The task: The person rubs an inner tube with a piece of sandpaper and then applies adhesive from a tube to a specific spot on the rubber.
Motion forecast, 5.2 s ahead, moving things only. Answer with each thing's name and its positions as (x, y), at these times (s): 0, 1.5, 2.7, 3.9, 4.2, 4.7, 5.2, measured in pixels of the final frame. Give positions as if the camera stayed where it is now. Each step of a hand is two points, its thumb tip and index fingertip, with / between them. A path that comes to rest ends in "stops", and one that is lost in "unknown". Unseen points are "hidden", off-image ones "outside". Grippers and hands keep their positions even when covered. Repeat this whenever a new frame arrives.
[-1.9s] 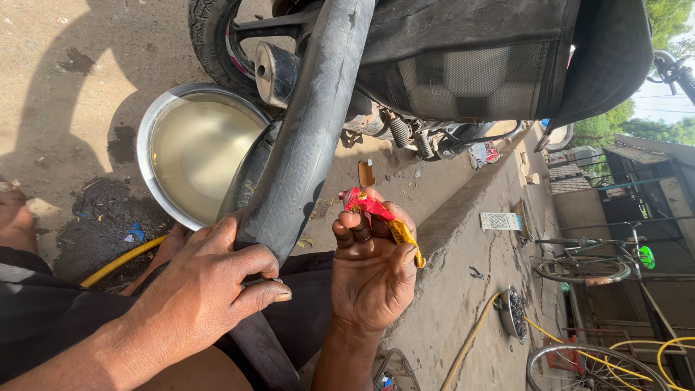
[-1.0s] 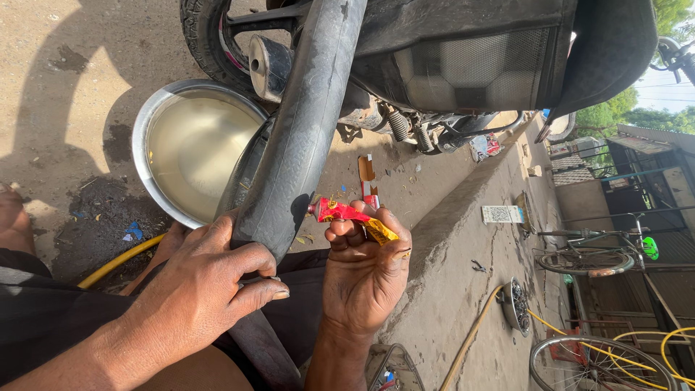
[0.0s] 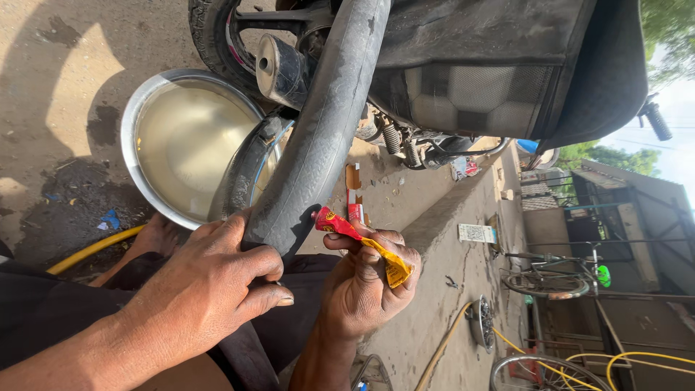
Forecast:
black rubber inner tube: (324, 136) (329, 134) (307, 149) (321, 121) (316, 117) (308, 123) (304, 121)
red and yellow adhesive tube: (362, 240) (364, 240) (326, 301) (312, 262) (300, 261) (297, 267) (290, 265)
left hand: (282, 305)/(269, 280) (282, 306)/(271, 279) (288, 276)/(279, 263) (274, 281)/(268, 261) (272, 282)/(268, 257) (262, 278)/(256, 259) (260, 279)/(257, 255)
right hand: (373, 253)/(379, 240) (343, 228)/(348, 223) (314, 287)/(319, 284) (285, 329)/(302, 203) (279, 326)/(296, 205) (276, 320)/(296, 201) (269, 317)/(283, 199)

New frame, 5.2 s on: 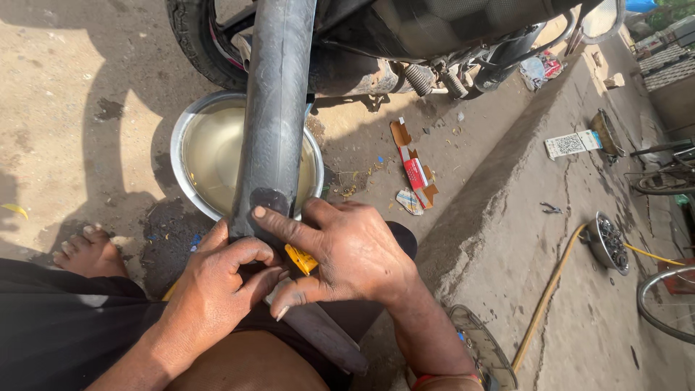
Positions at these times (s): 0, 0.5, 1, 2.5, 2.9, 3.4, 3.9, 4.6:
black rubber inner tube: (274, 119) (276, 118) (268, 124) hidden (261, 144) (281, 125) (310, 117) (292, 130)
red and yellow adhesive tube: (301, 257) (313, 252) (333, 260) (467, 371) stops
left hand: (280, 276)/(271, 255) (274, 274)/(268, 257) (271, 278)/(264, 259) (276, 290)/(275, 279) (269, 269)/(264, 261) (254, 259)/(238, 253) (237, 178)/(268, 173) (261, 245)/(237, 207)
right hand: (278, 312)/(263, 202) (284, 312)/(277, 204) (311, 310)/(307, 216) (481, 312)/(492, 307) (411, 228)/(418, 206) (283, 101)/(294, 67) (329, 100)/(302, 83) (323, 126)/(317, 90)

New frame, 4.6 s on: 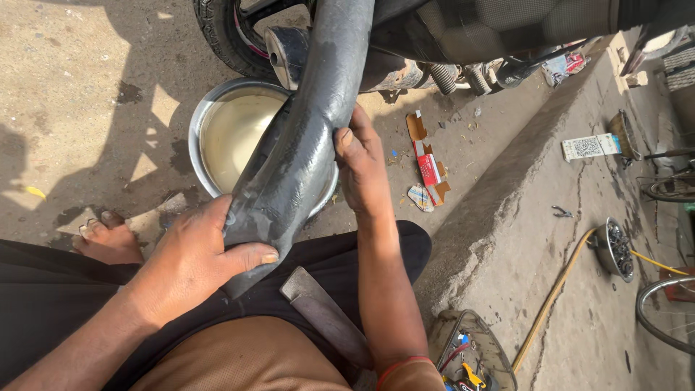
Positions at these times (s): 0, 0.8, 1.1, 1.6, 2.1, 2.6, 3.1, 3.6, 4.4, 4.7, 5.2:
black rubber inner tube: (309, 136) (320, 126) (325, 63) (316, 135) (320, 141) (318, 132) (287, 168) (315, 119) (306, 114) (333, 83) (286, 186)
sandpaper-wrapped block: (326, 315) (326, 315) (326, 315) (326, 315) (313, 322) (319, 239) (295, 141) (343, 111) (332, 87) (266, 164) (278, 108)
left hand: (276, 250)/(251, 210) (277, 250)/(246, 225) (276, 247)/(248, 222) (279, 250)/(248, 221) (277, 250)/(249, 223) (268, 246)/(253, 211) (268, 242)/(265, 221) (272, 236)/(262, 216) (268, 241)/(251, 230) (253, 236)/(242, 232) (264, 233)/(244, 206)
right hand: (342, 134)/(336, 95) (322, 161)/(319, 165) (239, 95)/(248, 88) (415, 192)/(416, 180) (316, 340)/(326, 308) (316, 242)/(369, 178) (307, 147)/(349, 77) (341, 119)/(401, 46) (336, 126)/(398, 54) (277, 174)/(295, 96) (260, 89)/(250, 24)

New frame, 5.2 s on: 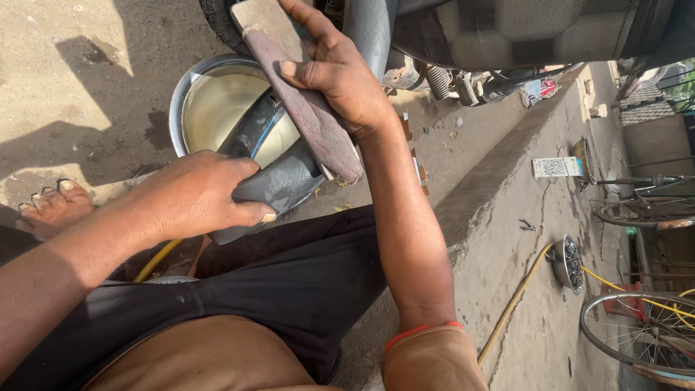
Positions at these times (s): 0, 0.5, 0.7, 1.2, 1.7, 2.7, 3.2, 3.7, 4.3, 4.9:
black rubber inner tube: (293, 174) (288, 178) (285, 175) (307, 154) (314, 146) (328, 122) (280, 189) (272, 174) (325, 132) (329, 127)
sandpaper-wrapped block: (299, 92) (306, 87) (318, 89) (366, 105) (417, 230) (399, 217) (321, 130) (297, 111) (392, 214) (375, 269)
left hand: (265, 220)/(244, 191) (241, 212)/(223, 216) (244, 226)/(218, 220) (270, 262)/(225, 232) (257, 263)/(241, 224) (251, 242)/(242, 207) (261, 251)/(236, 216) (249, 212)/(250, 181) (274, 234)/(266, 187) (277, 229)/(273, 197)
right hand: (281, 71)/(276, 1) (294, 79)/(280, 13) (311, 72)/(287, 19) (366, 93)/(340, 3) (365, 213)/(417, 149) (363, 169)/(422, 109) (314, 83)/(327, 14) (306, 87)/(304, 5) (381, 179)/(427, 88) (358, 213)/(406, 143)

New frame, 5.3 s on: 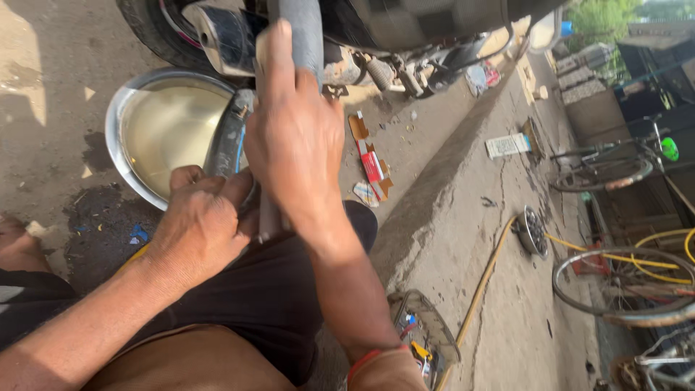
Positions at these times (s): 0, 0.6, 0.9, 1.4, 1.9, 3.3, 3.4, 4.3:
black rubber inner tube: (304, 49) (288, 108) (265, 198) (238, 159) (227, 142) (224, 188) (264, 126) (271, 121)
sandpaper-wrapped block: (264, 136) (317, 140) (244, 76) (261, 100) (256, 99) (258, 125) (335, 123) (297, 203)
left hand: (254, 221)/(250, 184) (252, 216)/(237, 198) (243, 222)/(229, 202) (222, 215)/(199, 182) (199, 215)/(191, 196) (222, 242)/(204, 224) (229, 239)/(204, 220) (216, 230)/(198, 223)
right hand: (274, 121)/(300, 41) (299, 113)/(345, 32) (249, 37)/outside (254, 71)/(254, 17) (265, 86)/(241, 25) (267, 125)/(309, 67) (305, 115)/(360, 67) (290, 172)/(321, 117)

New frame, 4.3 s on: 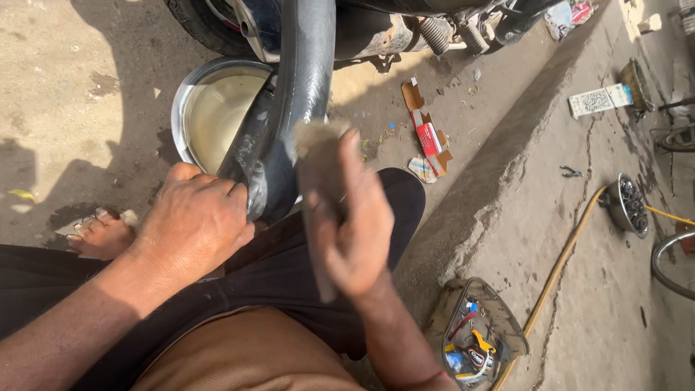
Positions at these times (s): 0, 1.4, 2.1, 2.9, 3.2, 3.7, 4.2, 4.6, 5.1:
black rubber inner tube: (298, 109) (309, 115) (316, 43) (320, 33) (326, 86) (305, 93) (306, 72) (316, 108) (307, 117)
sandpaper-wrapped block: (320, 201) (375, 117) (263, 140) (260, 130) (287, 207) (353, 197) (328, 212) (419, 224) (338, 240)
left hand: (250, 223)/(232, 217) (266, 238)/(256, 211) (253, 227)/(240, 213) (252, 231)/(242, 214) (251, 241)/(252, 213) (257, 233)/(246, 186) (266, 200)/(258, 179) (288, 225)/(324, 204) (269, 248)/(239, 226)
right hand: (313, 167)/(342, 106) (353, 124)/(417, 51) (289, 121)/(301, 42) (278, 103)/(296, 22) (286, 164)/(304, 85) (354, 184)/(411, 122) (331, 198)/(390, 127) (425, 201)/(494, 149) (327, 225)/(381, 122)

